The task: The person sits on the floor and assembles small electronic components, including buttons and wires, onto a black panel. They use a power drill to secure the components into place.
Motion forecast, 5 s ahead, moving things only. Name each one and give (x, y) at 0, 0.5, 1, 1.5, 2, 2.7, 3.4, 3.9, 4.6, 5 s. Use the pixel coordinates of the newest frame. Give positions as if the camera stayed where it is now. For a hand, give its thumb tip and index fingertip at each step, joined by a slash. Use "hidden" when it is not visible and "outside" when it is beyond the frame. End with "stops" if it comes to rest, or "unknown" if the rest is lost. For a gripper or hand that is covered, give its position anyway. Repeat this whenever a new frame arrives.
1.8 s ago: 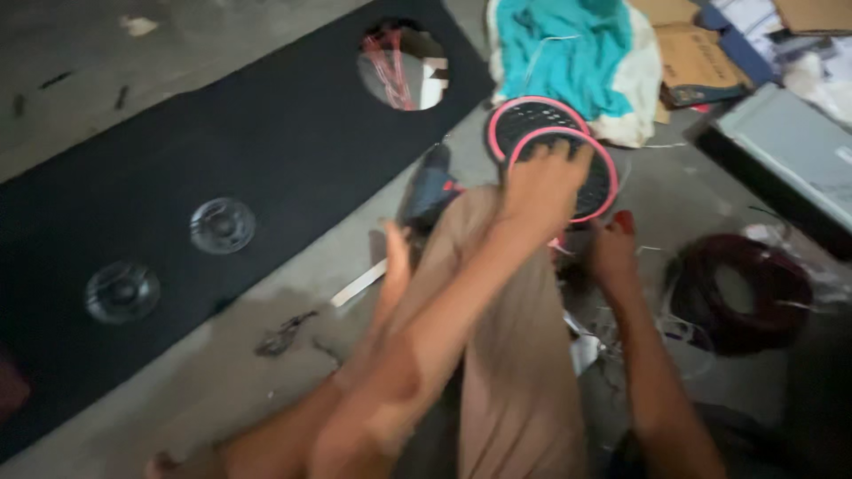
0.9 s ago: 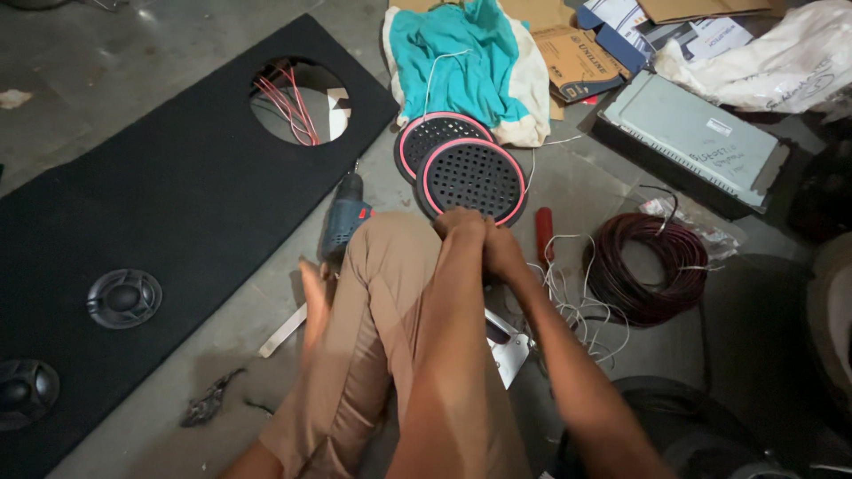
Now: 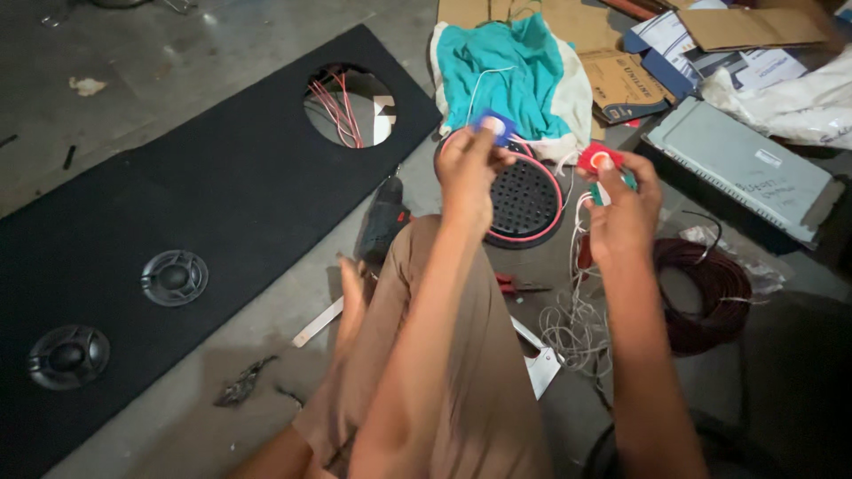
green LED module with wires: (610, 188) (585, 206) (551, 186) (508, 174) (496, 170) (475, 172) (440, 175) (405, 161) (386, 165) (373, 172)
red LED module with wires: (600, 160) (570, 142) (506, 150) (464, 155) (440, 143) (415, 152) (389, 172) (362, 176) (349, 177) (333, 187)
blue LED module with wires: (493, 126) (398, 138) (404, 150) (371, 160) (347, 159) (360, 172) (361, 186) (346, 191) (335, 192) (324, 202)
left hand: (487, 128)/(491, 136) (395, 132)/(398, 124) (408, 155)/(405, 134) (376, 159)/(365, 146) (365, 176)/(349, 158) (376, 186)/(347, 155) (389, 184)/(378, 159) (374, 184)/(361, 157) (362, 190)/(349, 159) (350, 197)/(335, 166)
right hand: (601, 165)/(612, 158) (572, 151)/(576, 138) (503, 170)/(510, 155) (474, 157)/(476, 145) (446, 153)/(456, 133) (426, 167)/(434, 126) (410, 175)/(413, 144) (383, 169)/(411, 127) (385, 189)/(395, 137) (373, 193)/(387, 133)

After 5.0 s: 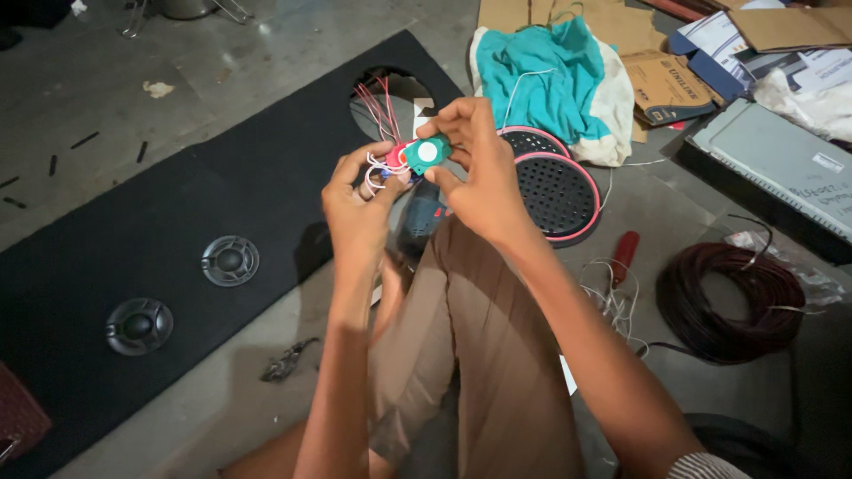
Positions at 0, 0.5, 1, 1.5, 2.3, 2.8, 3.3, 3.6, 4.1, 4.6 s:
green LED module with wires: (427, 153) (268, 200) (248, 282) (255, 285) (225, 253) (187, 252) (171, 226) (171, 231) (166, 232) (180, 235)
red LED module with wires: (398, 158) (226, 232) (215, 311) (295, 350) (273, 328) stops
blue LED module with wires: (387, 173) (240, 246) (233, 327) (296, 378) (294, 371) stops
left hand: (403, 177)/(391, 146) (246, 233)/(230, 215) (237, 313)/(223, 300) (305, 357)/(294, 346) (215, 275)/(224, 270) (180, 254)/(180, 245) (166, 229)/(164, 218) (179, 241)/(165, 225) (171, 239)/(159, 223) (179, 243)/(176, 224)
right hand: (426, 173)/(444, 115) (278, 219)/(265, 161) (253, 295)/(226, 256) (260, 298)/(235, 261) (222, 232)/(221, 239) (205, 243)/(202, 244) (177, 215)/(175, 220) (179, 226)/(176, 231) (172, 224)/(171, 229) (187, 226)/(187, 233)

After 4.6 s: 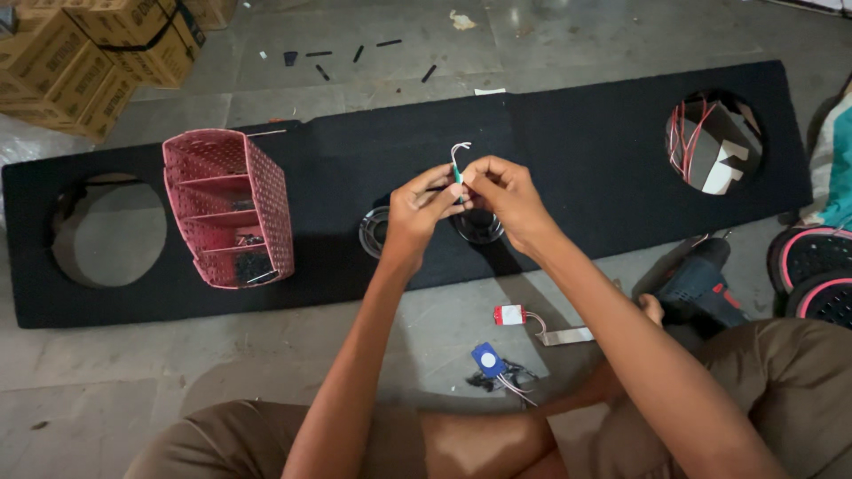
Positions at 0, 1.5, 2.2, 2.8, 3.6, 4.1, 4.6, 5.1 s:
green LED module with wires: (458, 178) (453, 182) (452, 182) (450, 179) (453, 178) (457, 178) (466, 184) (416, 176)
white square backing paper: hidden hidden hidden hidden hidden hidden (474, 178) (456, 294)
left hand: (457, 187)/(457, 166) (451, 183)/(450, 159) (451, 182)/(449, 164) (451, 181)/(445, 160) (452, 180)/(449, 159) (454, 182)/(454, 158) (462, 188)/(466, 161) (415, 175)/(407, 163)
right hand: (469, 174)/(463, 179) (460, 187)/(457, 178) (462, 186)/(459, 178) (459, 188)/(462, 183) (462, 185)/(465, 185) (467, 184)/(473, 185) (484, 177)/(493, 177) (475, 284)/(461, 289)

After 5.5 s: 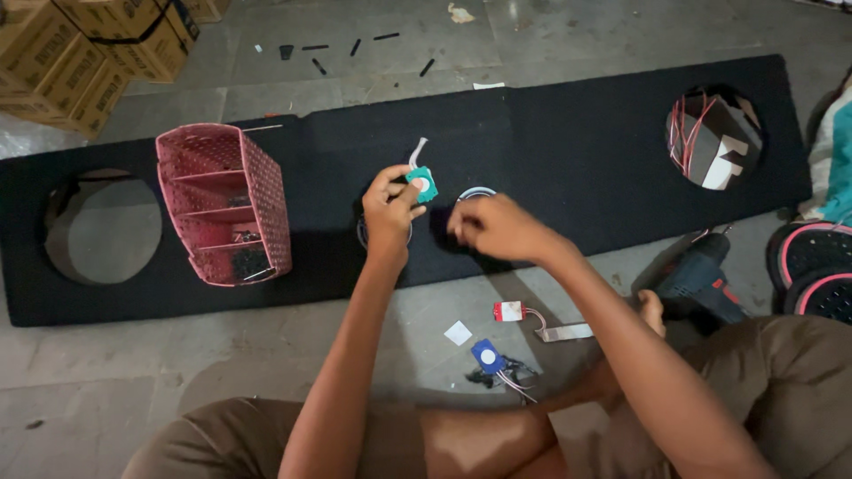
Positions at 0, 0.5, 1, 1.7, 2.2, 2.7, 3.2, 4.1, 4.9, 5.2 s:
green LED module with wires: (421, 185) (449, 200) (445, 185) (428, 160) (424, 162) stops
left hand: (420, 182)/(415, 170) (451, 195)/(452, 177) (445, 202)/(434, 177) (424, 172)/(419, 147) (421, 172)/(415, 148) (424, 175)/(419, 153) (423, 177)/(418, 155) (422, 180)/(417, 157) stops
right hand: (466, 232)/(453, 231) (469, 201)/(464, 177) (464, 170)/(467, 167) (452, 159)/(454, 155) (449, 161)/(451, 157) (451, 164)/(448, 156) (448, 166)/(447, 160) (442, 166)/(438, 155) (434, 171)/(433, 155) (435, 172)/(434, 158)

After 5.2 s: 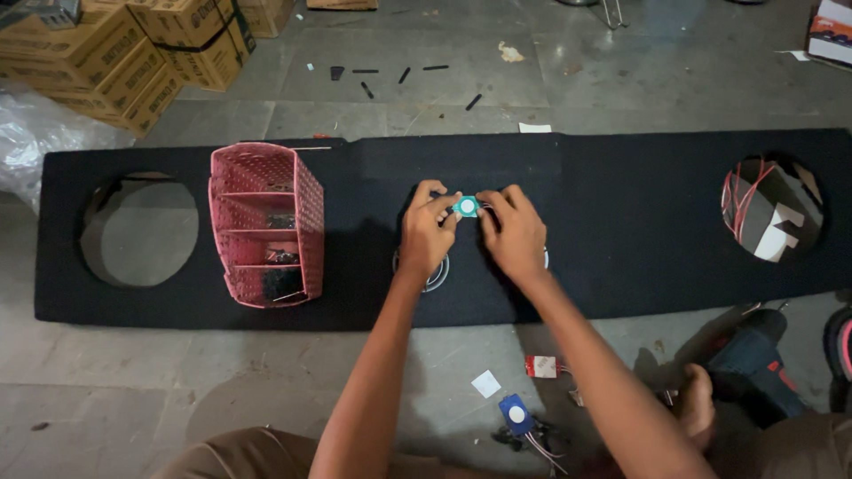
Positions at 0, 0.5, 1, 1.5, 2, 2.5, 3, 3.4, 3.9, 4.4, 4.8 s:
left hand: (457, 215)/(460, 193) (458, 216)/(458, 197) (456, 219)/(453, 193) (453, 217)/(454, 197) (453, 217)/(454, 199) (455, 218)/(454, 200) (451, 213)/(452, 202) (394, 219)/(397, 214) (441, 226)/(434, 191) (465, 251)/(469, 215) (460, 253)/(458, 218)
right hand: (479, 212)/(479, 198) (480, 211)/(478, 197) (494, 208)/(485, 193) (484, 210)/(482, 195) (481, 211)/(480, 196) (481, 214)/(476, 200) (482, 210)/(480, 199) (533, 205)/(526, 197) (531, 213)/(525, 202) (514, 226)/(516, 208) (545, 285)/(531, 245)

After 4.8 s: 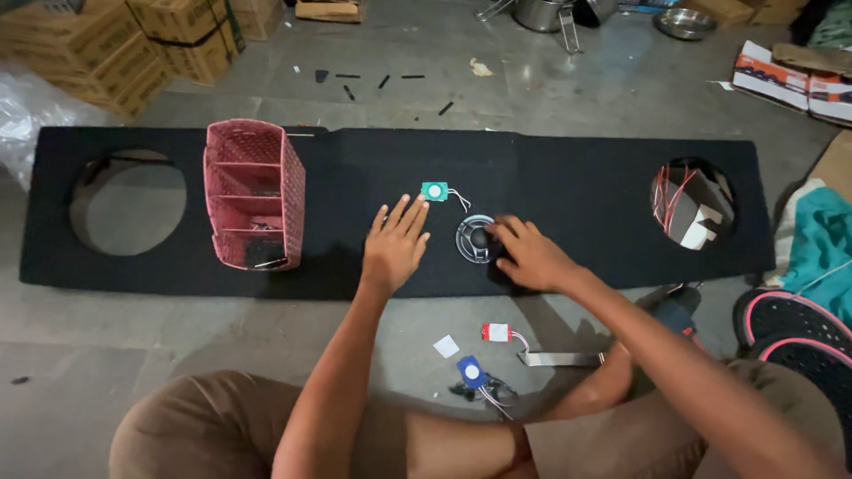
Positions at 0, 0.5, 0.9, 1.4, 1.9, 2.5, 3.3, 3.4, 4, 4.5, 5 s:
red LED module with wires: (495, 333) (485, 333) (500, 262) (512, 219) (512, 221) (512, 222) (511, 226) (511, 226) (510, 237) (485, 215) (511, 229)
white square backing paper: hidden hidden hidden hidden hidden hidden hidden hidden (522, 232) (513, 342) (513, 342)
left hand: (425, 237)/(424, 205) (421, 235)/(420, 203) (467, 227)/(468, 223) (507, 228)/(509, 219) (511, 233)/(507, 214) (510, 234)/(509, 217) (511, 235)/(508, 223) (512, 236)/(509, 223) (504, 229)/(506, 225) (477, 215)/(477, 222) (493, 233)/(501, 236)
right hand: (498, 266)/(486, 230) (499, 351)/(482, 320) (502, 265)/(496, 262) (516, 228)/(523, 224) (518, 230)/(518, 226) (521, 229)/(521, 226) (521, 230)/(520, 228) (524, 230)/(520, 228) (533, 229)/(535, 228) (511, 252)/(524, 222) (516, 244)/(521, 220)

